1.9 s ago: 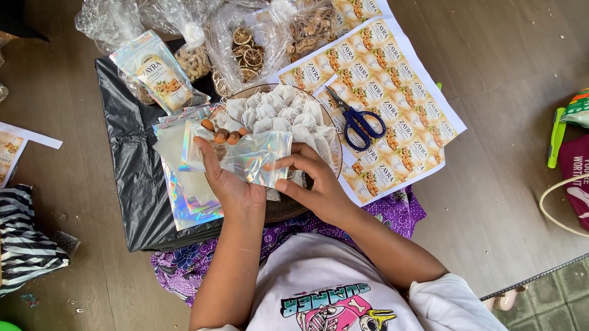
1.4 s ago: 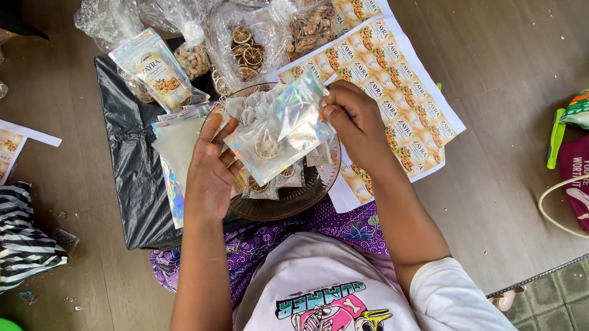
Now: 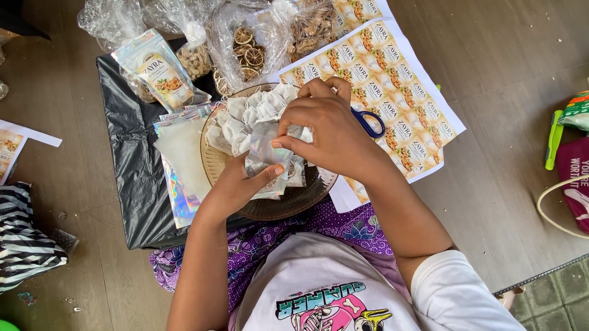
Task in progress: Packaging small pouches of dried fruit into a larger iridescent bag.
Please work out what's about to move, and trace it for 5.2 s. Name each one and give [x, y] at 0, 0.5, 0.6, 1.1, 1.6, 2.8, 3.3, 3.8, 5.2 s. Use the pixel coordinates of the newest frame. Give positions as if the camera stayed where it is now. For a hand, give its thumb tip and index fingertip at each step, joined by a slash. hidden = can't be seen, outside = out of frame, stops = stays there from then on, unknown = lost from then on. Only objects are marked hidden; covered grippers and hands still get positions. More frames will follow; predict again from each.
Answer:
iridescent zip bag: [269, 158] [257, 164] [256, 164] [256, 164] [255, 162] [253, 151] [252, 151] [255, 158] [254, 156]
small clear pouch with dried citrus slice: [295, 173] [295, 173] [295, 173] [295, 173] [295, 173] [288, 173] [316, 135] [293, 88] [289, 99]
left hand: [277, 162]/[278, 152] [252, 153]/[268, 128] [238, 154]/[252, 137] [228, 145]/[251, 138] [242, 143]/[282, 149] [230, 143]/[275, 146] [226, 142]/[274, 146] [233, 149]/[274, 154] [240, 146]/[271, 141]
right hand: [277, 142]/[282, 139] [269, 142]/[278, 141] [268, 144]/[277, 143] [262, 142]/[262, 138] [266, 135]/[276, 138] [291, 177]/[291, 162] [321, 143]/[318, 123] [289, 97]/[295, 86] [287, 109]/[289, 88]

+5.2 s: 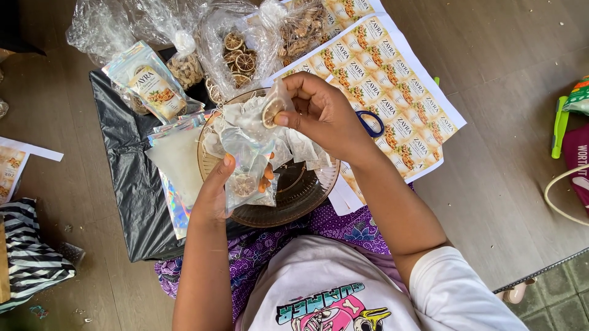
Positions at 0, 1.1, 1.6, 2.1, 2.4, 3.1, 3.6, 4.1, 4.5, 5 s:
iridescent zip bag: [247, 165] [253, 170] [256, 173] [256, 173] [257, 175] [266, 170] [268, 169] [262, 163] [259, 164] [253, 165]
small clear pouch with dried citrus slice: [273, 110] [276, 122] [290, 123] [278, 126] [285, 134] [261, 132] [276, 123] [260, 146] [255, 154] [248, 161]
left hand: [232, 156]/[264, 149] [251, 158]/[268, 146] [253, 165]/[275, 153] [250, 167]/[275, 156] [251, 171]/[276, 156] [246, 147]/[263, 142] [242, 153]/[260, 153] [236, 143]/[256, 138] [232, 147]/[250, 143] [229, 149]/[249, 148]
right hand: [275, 118]/[275, 97] [281, 125]/[277, 105] [293, 125]/[288, 109] [283, 128]/[275, 111] [293, 136]/[285, 124] [261, 129]/[260, 121] [279, 114]/[269, 104] [258, 144]/[260, 132] [262, 151]/[267, 141] [253, 159]/[253, 144]

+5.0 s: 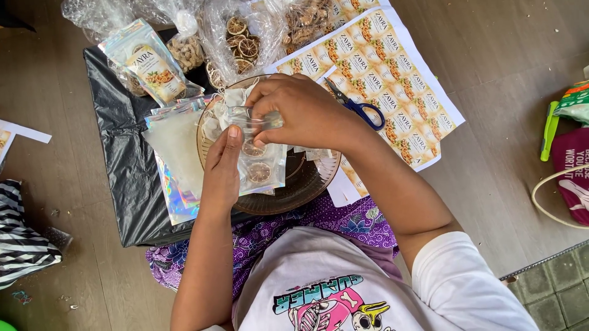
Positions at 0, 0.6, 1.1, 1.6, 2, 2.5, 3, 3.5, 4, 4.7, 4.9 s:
iridescent zip bag: [257, 152] [258, 152] [263, 159] [244, 149] [253, 152] [258, 154] [255, 125] [258, 120] [259, 118] [254, 120] [254, 119]
small clear pouch with dried citrus slice: [254, 146] [256, 153] [260, 162] [243, 154] [249, 154] [257, 155] [251, 127] [255, 117] [258, 115] [252, 119] [253, 118]
left hand: [232, 134]/[252, 135] [249, 135]/[240, 157] [247, 137]/[259, 145] [219, 143]/[237, 118] [220, 139]/[268, 130] [227, 135]/[275, 128] [264, 157]/[254, 137] [265, 149]/[248, 116] [248, 141]/[220, 116] [242, 144]/[214, 111] [240, 141]/[215, 113]
right hand: [259, 145]/[259, 130] [271, 143]/[276, 136] [273, 148]/[265, 146] [251, 139]/[257, 136] [260, 144]/[250, 131] [265, 143]/[272, 135] [268, 141]/[264, 111] [261, 123]/[272, 102] [262, 120]/[278, 103] [254, 122]/[275, 111] [255, 117]/[272, 111]

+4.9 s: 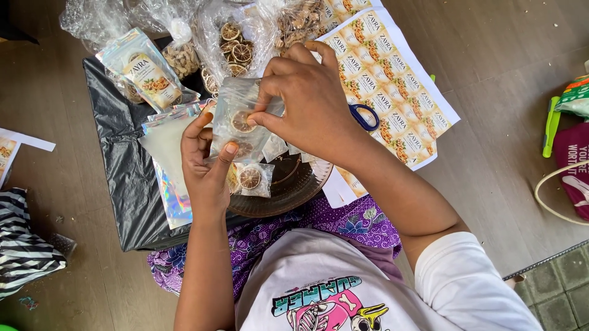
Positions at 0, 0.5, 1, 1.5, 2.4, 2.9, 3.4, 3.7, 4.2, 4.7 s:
iridescent zip bag: [245, 122] [249, 136] [249, 152] [238, 149] [214, 138] [241, 155] stops
small clear pouch with dried citrus slice: [244, 121] [245, 138] [247, 157] [238, 152] [216, 146] [239, 160] stops
small clear pouch with dried citrus slice: [250, 178] [250, 178] [250, 178] [250, 178] [274, 172] [267, 91] [259, 93] [255, 91] [258, 89] [263, 87]
left hand: [232, 144]/[207, 117] [246, 154]/[241, 130] [222, 146]/[265, 140] [213, 145]/[256, 131] [186, 138]/[241, 122] [223, 154]/[237, 132] [225, 154]/[225, 138] [224, 156]/[223, 141] [226, 155]/[221, 145] [226, 157]/[220, 146]
right hand: [245, 120]/[261, 114] [256, 148]/[261, 129] [258, 152]/[257, 140] [253, 135]/[253, 127] [283, 173]/[272, 162] [271, 100]/[280, 88] [263, 99]/[266, 88] [260, 97]/[263, 87] [259, 97]/[264, 88] [264, 94]/[269, 82]

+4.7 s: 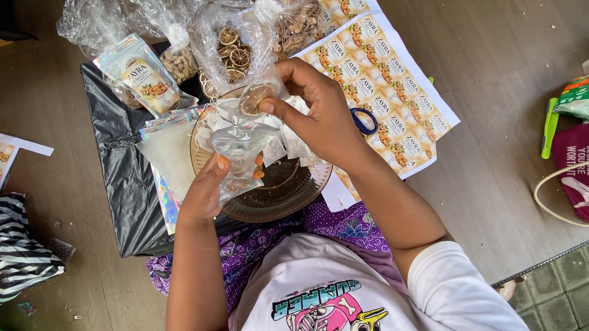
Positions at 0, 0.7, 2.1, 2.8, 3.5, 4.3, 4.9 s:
small clear pouch with dried citrus slice: [258, 97] [267, 96] [248, 121] [228, 129] [241, 146] [246, 153] [245, 152]
left hand: [224, 162]/[218, 150] [219, 156]/[251, 128] [225, 165]/[263, 133] [225, 143]/[232, 121] [224, 143]/[231, 131] [227, 141]/[238, 133] [226, 142]/[240, 144]
right hand: [261, 101]/[265, 88] [272, 100]/[275, 83] [254, 115]/[246, 107] [237, 120]/[237, 113] [244, 141]/[243, 135] [249, 155]/[238, 136] [251, 144]/[248, 137]

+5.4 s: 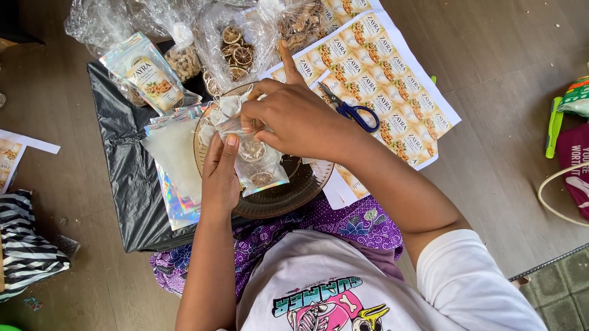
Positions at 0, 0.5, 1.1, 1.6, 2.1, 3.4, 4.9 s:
iridescent zip bag: [255, 156] [252, 165] [249, 163] [249, 161] [250, 160] [239, 137] [258, 162]
small clear pouch with dried citrus slice: [251, 149] [247, 158] [245, 155] [244, 156] [247, 160] [233, 133] [256, 148]
left hand: [233, 138]/[240, 124] [215, 138]/[237, 120] [216, 135]/[236, 126] [214, 137]/[226, 127] [222, 131]/[223, 121] [196, 125]/[202, 115] [236, 130]/[248, 156]
right hand: [255, 138]/[251, 133] [255, 150]/[239, 147] [250, 142]/[238, 127] [256, 146]/[240, 123] [266, 128]/[271, 130] [262, 160]/[268, 154] [265, 140]/[262, 127]

